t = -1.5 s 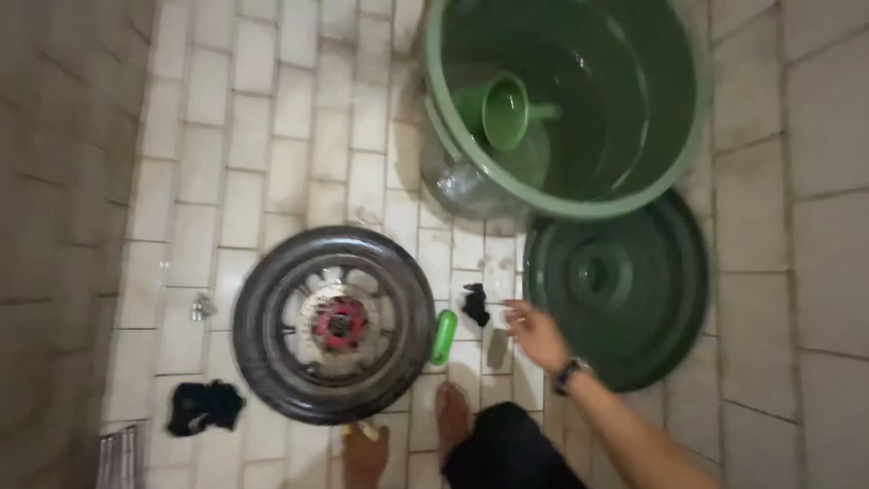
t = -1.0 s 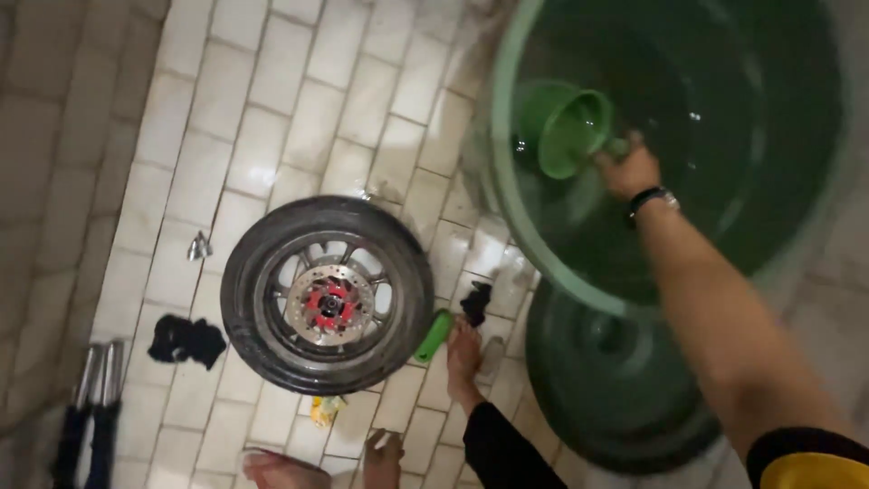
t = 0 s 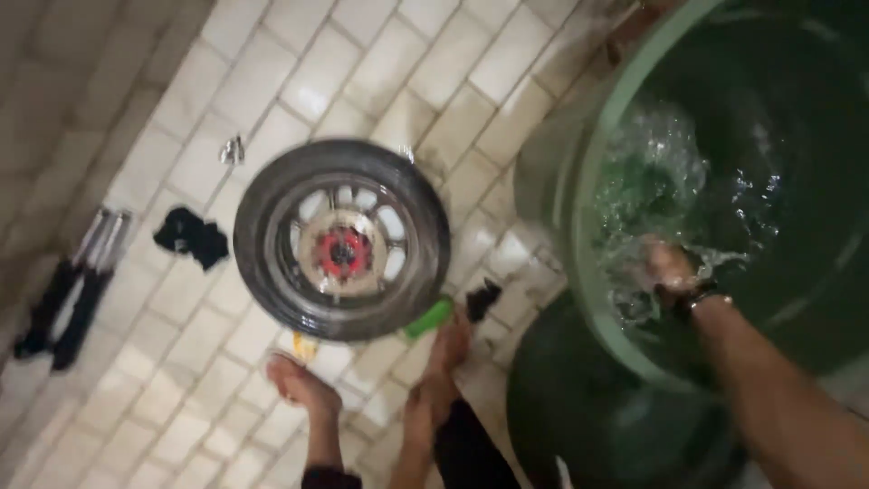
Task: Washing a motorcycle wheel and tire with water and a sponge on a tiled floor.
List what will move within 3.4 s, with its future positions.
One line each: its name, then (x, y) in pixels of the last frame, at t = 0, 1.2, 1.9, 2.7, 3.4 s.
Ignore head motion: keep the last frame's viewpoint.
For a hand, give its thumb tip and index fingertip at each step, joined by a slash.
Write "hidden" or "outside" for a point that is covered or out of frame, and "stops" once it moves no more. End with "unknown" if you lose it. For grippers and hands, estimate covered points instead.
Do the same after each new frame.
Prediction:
green plastic water dipper: (641, 190) (306, 325) (686, 205) (658, 200) (383, 233)
left hand: (426, 384)/(425, 377) (258, 292)/(269, 290) (339, 297)/(344, 311) (348, 316)/(355, 309) (341, 271)/(341, 271)
right hand: (630, 241)/(631, 251) (251, 407)/(279, 399) (677, 221)/(693, 210) (629, 281)/(582, 321) (325, 300)/(330, 306)

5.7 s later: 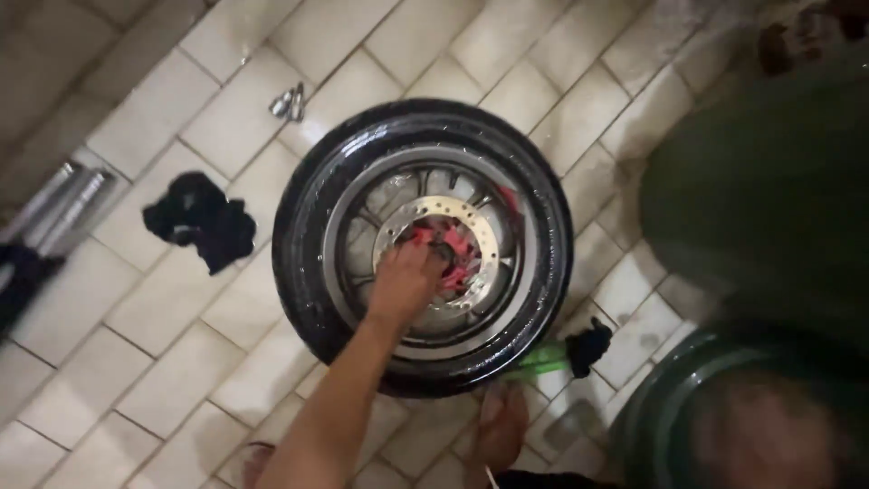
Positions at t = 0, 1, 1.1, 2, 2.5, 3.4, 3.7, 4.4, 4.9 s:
motorcycle wheel with black tire and red hub: (425, 249) (423, 251) (418, 258) (415, 244) (416, 241) (423, 233) (420, 229) (414, 229) (419, 237)
green scrub brush: (540, 361) (477, 220) (467, 220) (453, 241) (457, 226) (452, 245) (445, 228) (433, 243) (475, 217)
left hand: (437, 278)/(436, 265) (395, 209)/(395, 210) (396, 214)/(401, 215) (402, 206)/(410, 219) (397, 205)/(411, 218) (403, 200)/(420, 211) (394, 196)/(421, 194) (389, 191)/(419, 191) (388, 197)/(412, 199)
right hand: outside/(594, 461) (517, 231)/(519, 186) (494, 247)/(490, 190) (449, 248)/(465, 212) (454, 264)/(455, 235) (434, 253)/(447, 210) (439, 250)/(456, 215) (437, 254)/(452, 217) (467, 226)/(488, 192)

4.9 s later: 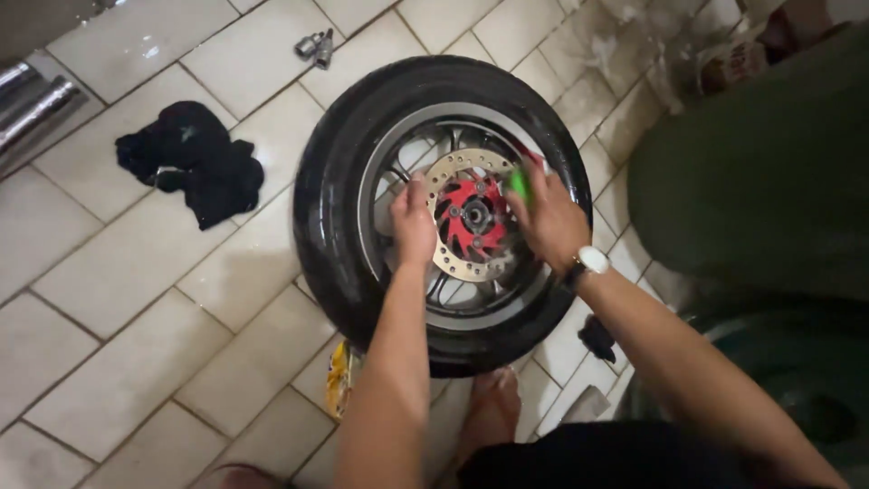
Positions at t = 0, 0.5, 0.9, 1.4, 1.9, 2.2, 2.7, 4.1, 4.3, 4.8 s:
motorcycle wheel with black tire and red hub: (451, 216) (456, 220) (452, 226) (464, 225) (457, 205) (451, 197) (453, 205) (511, 219) (515, 214) (528, 210)
green scrub brush: (517, 186) (497, 162) (431, 190) (453, 203) (589, 233) (557, 206) (552, 230) (629, 207) (632, 248) (388, 113)
left hand: (416, 175)/(435, 179) (418, 191)/(434, 189) (379, 209)/(431, 194) (405, 202)/(433, 197) (520, 205)/(500, 153) (512, 202)/(495, 154) (512, 207)/(499, 159) (430, 163)/(395, 126) (430, 155)/(378, 129) (369, 136)/(362, 129)
right hand: (509, 196)/(526, 160) (485, 169)/(503, 134) (423, 209)/(432, 168) (439, 222)/(450, 178) (575, 233)/(605, 206) (545, 223)/(560, 181) (543, 243)/(562, 213) (616, 214)/(646, 195) (619, 258)/(648, 242) (399, 130)/(426, 75)

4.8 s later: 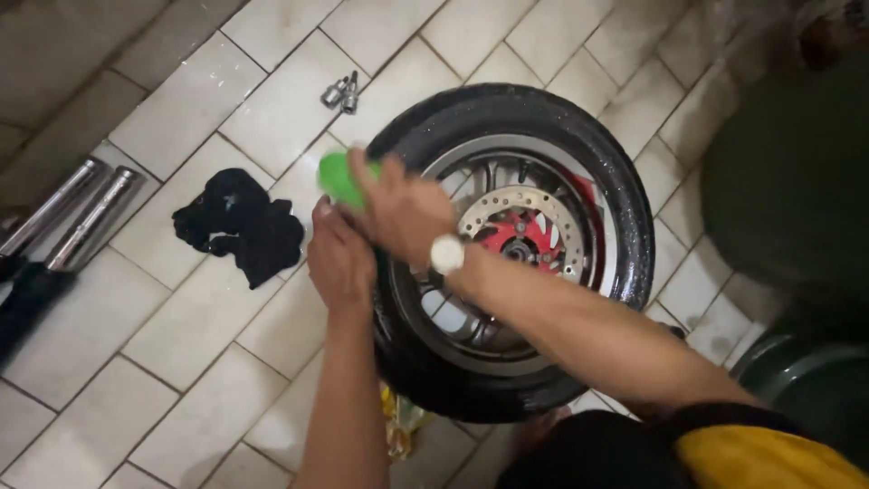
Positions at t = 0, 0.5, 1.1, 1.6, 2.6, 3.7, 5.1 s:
motorcycle wheel with black tire and red hub: (505, 253) (501, 253) (505, 243) (509, 234) (522, 141) (584, 148) (527, 134)
green scrub brush: (348, 178) (346, 188) (599, 401) (702, 243) (619, 278) (642, 297) (668, 262)
left hand: (328, 205)/(329, 195) (323, 210)/(331, 206) (350, 190)/(344, 201) (417, 208)/(365, 198) (427, 204)/(372, 205) (481, 151)/(427, 125) (467, 247)/(438, 240)
right hand: (359, 192)/(381, 135) (394, 182)/(390, 116) (595, 419)/(611, 376) (688, 250)/(712, 235) (628, 267)/(669, 235) (626, 298)/(665, 279) (658, 255)/(699, 231)

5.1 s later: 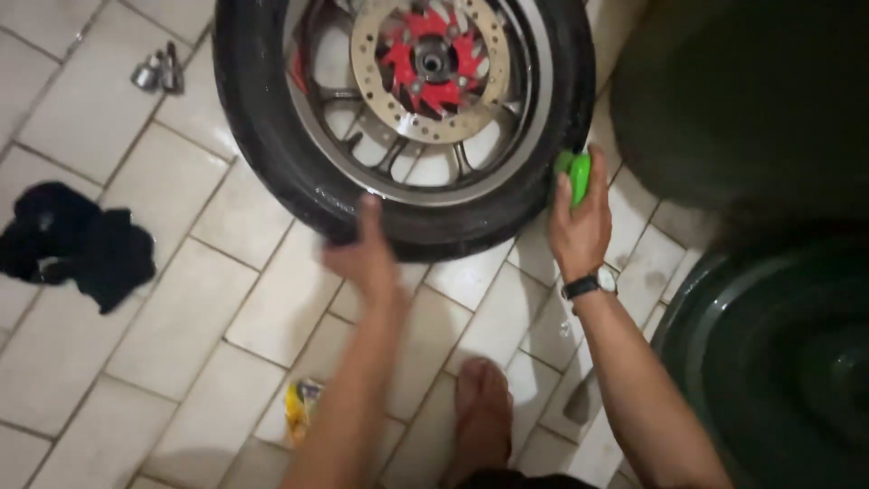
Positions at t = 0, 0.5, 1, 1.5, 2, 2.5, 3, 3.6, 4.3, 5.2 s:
motorcycle wheel with black tire and red hub: (411, 68) (428, 123) (439, 122) (439, 116) (408, 110) (399, 102) (408, 99) (425, 136) (437, 141) (424, 137)
green scrub brush: (576, 178) (604, 167) (544, 244) (575, 255) (559, 235) (458, 260) (582, 190) (563, 292) (518, 386) (518, 386)
small black scouring sponge: (596, 314) (596, 314) (596, 314) (596, 314) (596, 314) (596, 314) (596, 314) (596, 314) (534, 193) (425, 247)
left hand: (370, 197)/(348, 201) (366, 231)/(316, 245) (383, 235)/(337, 257) (326, 157)/(267, 135) (352, 224)/(289, 251) (352, 211)/(290, 237) (319, 202)/(266, 192) (406, 264)/(345, 279) (405, 263)/(342, 278) (402, 256)/(336, 274)
right hand: (565, 173)/(599, 140) (596, 162)/(632, 129) (535, 252)/(562, 218) (563, 249)/(599, 226) (523, 243)/(535, 195) (480, 254)/(466, 219) (579, 184)/(602, 165) (547, 302)/(563, 272) (551, 201)/(553, 162) (472, 242)/(469, 217)

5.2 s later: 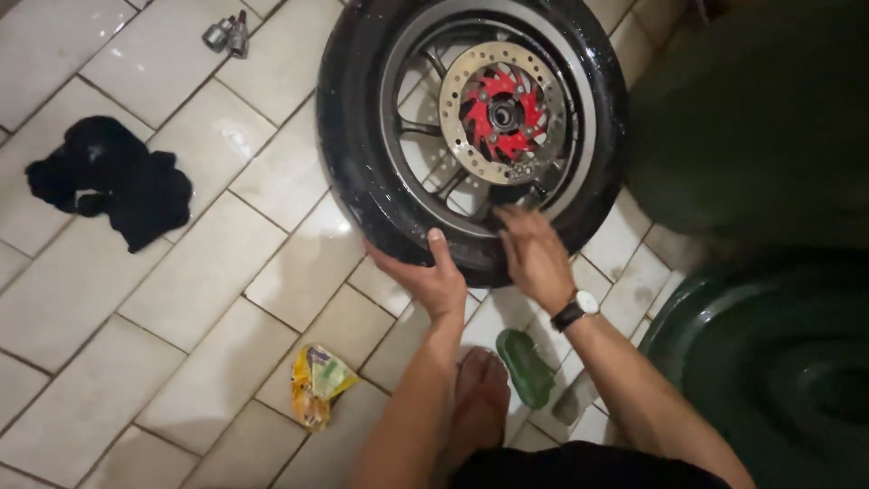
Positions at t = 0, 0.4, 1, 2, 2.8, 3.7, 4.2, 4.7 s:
motorcycle wheel with black tire and red hub: (478, 117) (482, 116) (485, 114) (475, 109) (497, 130) (494, 141) (498, 137) (478, 127)
small black scouring sponge: (505, 204) (452, 212) (387, 202) outside hidden hidden hidden hidden
left hand: (434, 231)/(365, 238) (427, 222)/(362, 231) (366, 206)/(336, 201) (346, 219)/(333, 201) (361, 233)/(348, 212) (361, 241)/(348, 217) (361, 241)/(348, 217) (349, 247)/(336, 224)
right hand: (505, 229)/(504, 204) (472, 217)/(479, 201) (436, 235)/(443, 185) outside (424, 249)/(437, 249) (401, 229)/(408, 175) (331, 157)/(303, 104) (303, 112)/(309, 102)

